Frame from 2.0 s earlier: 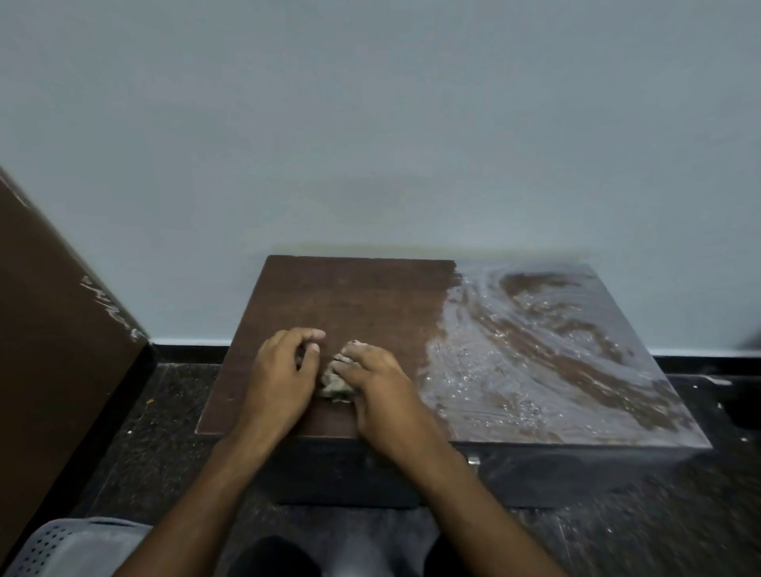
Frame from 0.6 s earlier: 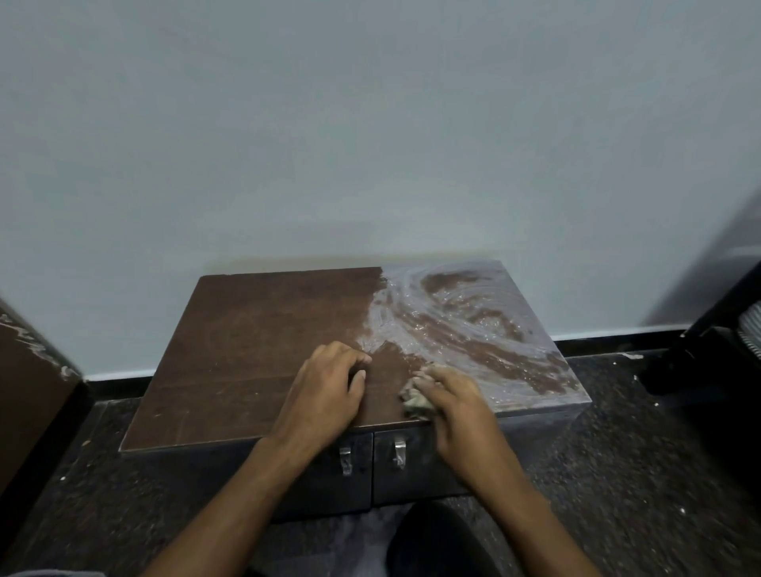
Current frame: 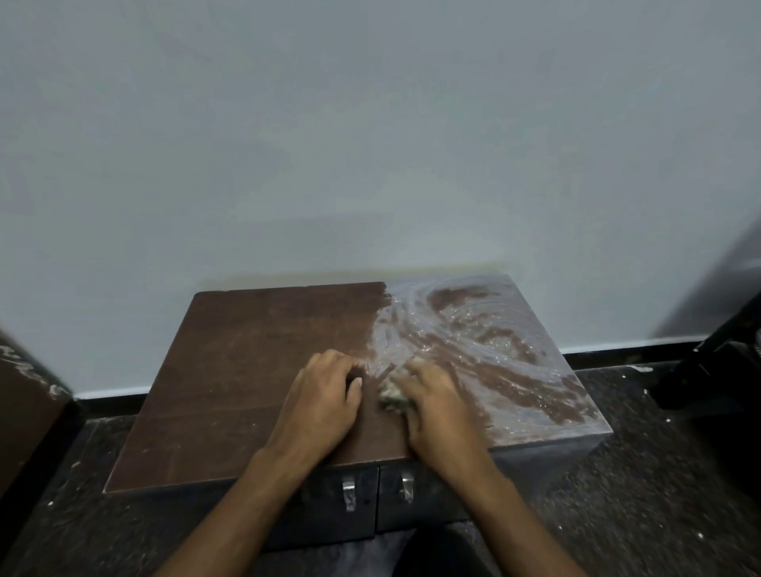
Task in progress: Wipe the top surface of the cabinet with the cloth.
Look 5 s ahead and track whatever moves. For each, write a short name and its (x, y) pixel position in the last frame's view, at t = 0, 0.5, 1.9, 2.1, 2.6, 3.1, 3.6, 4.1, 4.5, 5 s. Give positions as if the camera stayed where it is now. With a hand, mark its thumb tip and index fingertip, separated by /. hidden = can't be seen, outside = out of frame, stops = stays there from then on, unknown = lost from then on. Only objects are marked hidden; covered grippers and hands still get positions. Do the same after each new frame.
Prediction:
striped grey-beige cloth: (396, 389) (361, 365) (383, 348) (376, 341) (356, 301) (313, 349) (305, 295) (284, 338) (241, 331) (308, 379)
left hand: (360, 376)/(363, 362) (346, 349)/(349, 333) (345, 334)/(352, 323) (339, 336)/(347, 323) (321, 333)/(330, 320) (285, 331)/(296, 320) (259, 328)/(270, 311) (249, 321)/(270, 308) (212, 321)/(230, 301) (294, 324)/(308, 316)
right hand: (404, 394)/(386, 369) (373, 368)/(357, 352) (397, 358)/(380, 335) (380, 348)/(368, 329) (361, 306)/(351, 296) (326, 360)/(304, 345) (310, 300)/(301, 284) (290, 340)/(276, 339) (242, 341)/(231, 336) (315, 391)/(294, 369)

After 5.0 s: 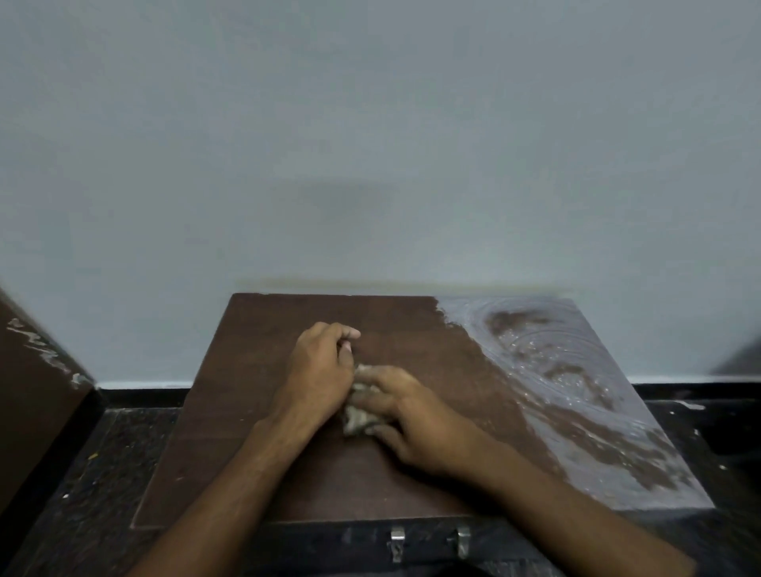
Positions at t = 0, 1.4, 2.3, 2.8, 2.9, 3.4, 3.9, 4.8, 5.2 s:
striped grey-beige cloth: (359, 409) (463, 437) (539, 497) (540, 437) (533, 410) (509, 415) (509, 367) (502, 351) (471, 330)
left hand: (343, 342)/(358, 334) (447, 416)/(456, 402) (528, 437)/(541, 429) (513, 414)/(522, 405) (506, 406)/(515, 395) (486, 382)/(495, 371) (472, 368)/(478, 356) (460, 338)/(462, 325) (440, 314)/(439, 298)
right hand: (367, 424)/(344, 396) (463, 447)/(449, 416) (558, 533)/(526, 487) (559, 451)/(537, 416) (544, 417)/(527, 389) (522, 424)/(501, 394) (516, 373)/(503, 349) (515, 355)/(497, 333) (483, 333)/(467, 310)

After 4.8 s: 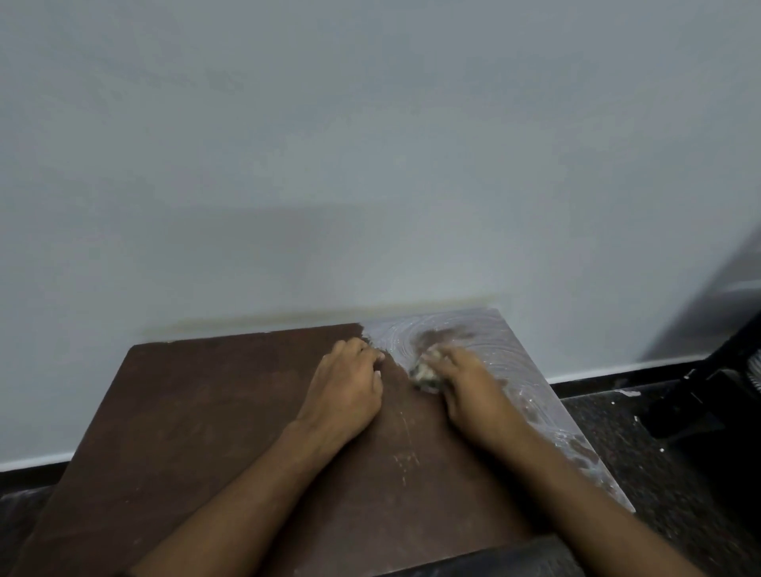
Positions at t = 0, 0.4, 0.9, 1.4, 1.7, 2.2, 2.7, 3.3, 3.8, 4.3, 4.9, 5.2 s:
striped grey-beige cloth: (427, 374) (396, 355) (373, 320) (378, 354) (426, 378) (386, 322) (393, 322) (387, 402) (358, 403) (338, 334) (427, 447) (427, 522)
left hand: (380, 367)/(383, 352) (361, 342)/(361, 325) (325, 336)/(334, 316) (343, 343)/(353, 326) (348, 351)/(359, 336) (342, 345)/(349, 328) (339, 353)/(347, 337) (351, 398)/(362, 384) (323, 388)/(333, 371) (308, 371)/(320, 358) (355, 410)/(367, 398) (388, 432)/(399, 417)
right hand: (438, 377)/(421, 355) (407, 357)/(390, 334) (390, 330)/(383, 312) (391, 360)/(372, 348) (440, 388)/(416, 365) (396, 330)/(383, 313) (400, 333)/(390, 312) (401, 410)/(379, 388) (366, 409)/(351, 383) (342, 340)/(334, 324) (441, 462)/(415, 434) (453, 543)/(414, 505)

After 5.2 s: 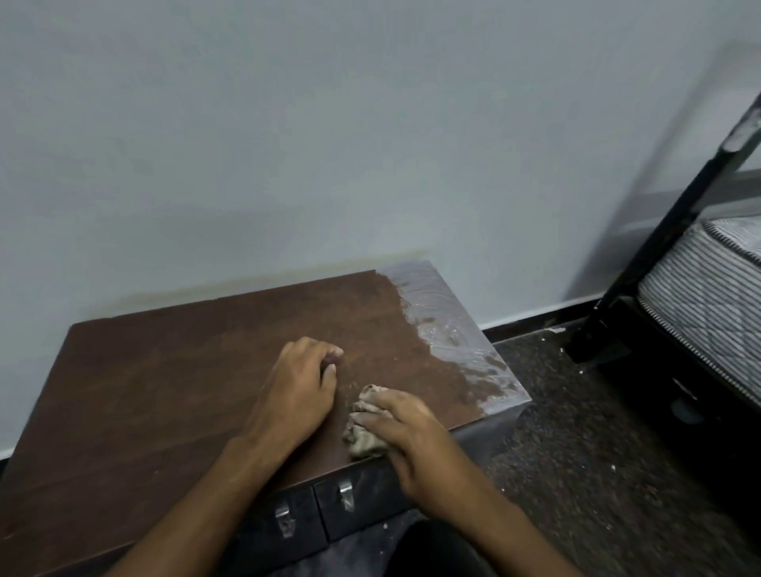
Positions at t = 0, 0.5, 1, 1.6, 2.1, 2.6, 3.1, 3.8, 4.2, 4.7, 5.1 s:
striped grey-beige cloth: (365, 428) (437, 399) (500, 358) (450, 386) (426, 373) (420, 357) (433, 308) (401, 306) (370, 273) (402, 277) (435, 312)
left hand: (330, 367)/(339, 353) (395, 382)/(407, 371) (444, 377)/(449, 359) (424, 370)/(430, 353) (405, 353)/(413, 337) (403, 344)/(409, 331) (401, 313)/(399, 313) (381, 302)/(383, 294) (361, 287)/(363, 272) (385, 284)/(384, 264) (400, 291)/(403, 275)
right hand: (387, 440)/(353, 417) (460, 414)/(431, 382) (510, 369)/(501, 346) (460, 397)/(446, 368) (437, 376)/(422, 362) (428, 360)/(412, 344) (433, 314)/(429, 302) (402, 306)/(389, 293) (378, 277)/(372, 262) (412, 282)/(397, 274) (440, 324)/(427, 307)

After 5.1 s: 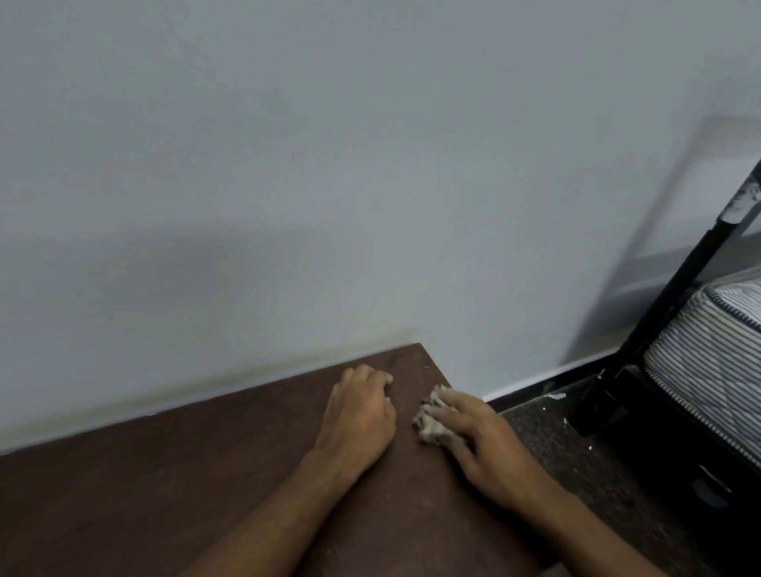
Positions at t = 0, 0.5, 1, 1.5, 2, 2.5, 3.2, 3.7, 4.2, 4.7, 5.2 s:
striped grey-beige cloth: (434, 420) (400, 351) (509, 531) (479, 527) (307, 382) (333, 398) (368, 367) (378, 437) (421, 438) outside (471, 529)
left hand: (390, 394)/(392, 370) (401, 401)/(400, 382) (443, 442)/(445, 427) (412, 448)/(414, 428) (296, 401)/(291, 395) (312, 400)/(308, 392) (306, 388)/(305, 381) (329, 413)/(332, 402) (361, 437)/(369, 430) (315, 461)/(328, 459) outside
right hand: (442, 438)/(423, 413) (407, 358)/(401, 353) (517, 558)/(492, 511) (489, 547)/(461, 504) (311, 395)/(303, 383) (344, 408)/(333, 393) (378, 369)/(360, 368) (395, 451)/(372, 440) (434, 455)/(413, 441) outside (490, 561)/(460, 517)

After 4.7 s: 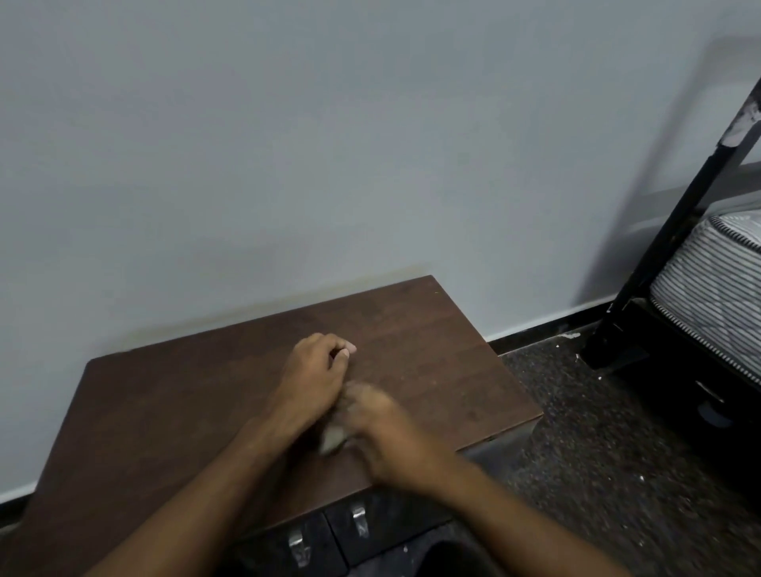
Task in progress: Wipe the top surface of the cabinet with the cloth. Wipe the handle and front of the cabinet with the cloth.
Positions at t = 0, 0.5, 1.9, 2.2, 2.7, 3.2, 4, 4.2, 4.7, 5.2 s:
striped grey-beige cloth: (339, 426) (465, 397) outside outside (329, 526) (499, 451) outside outside outside outside
left hand: (344, 346)/(354, 347) (396, 423)/(403, 415) outside outside outside outside/(383, 576) outside outside outside outside
right hand: (343, 434)/(328, 431) (479, 418)/(457, 389) outside/(128, 576) outside (342, 532)/(315, 506) (517, 467)/(494, 438) outside outside outside outside

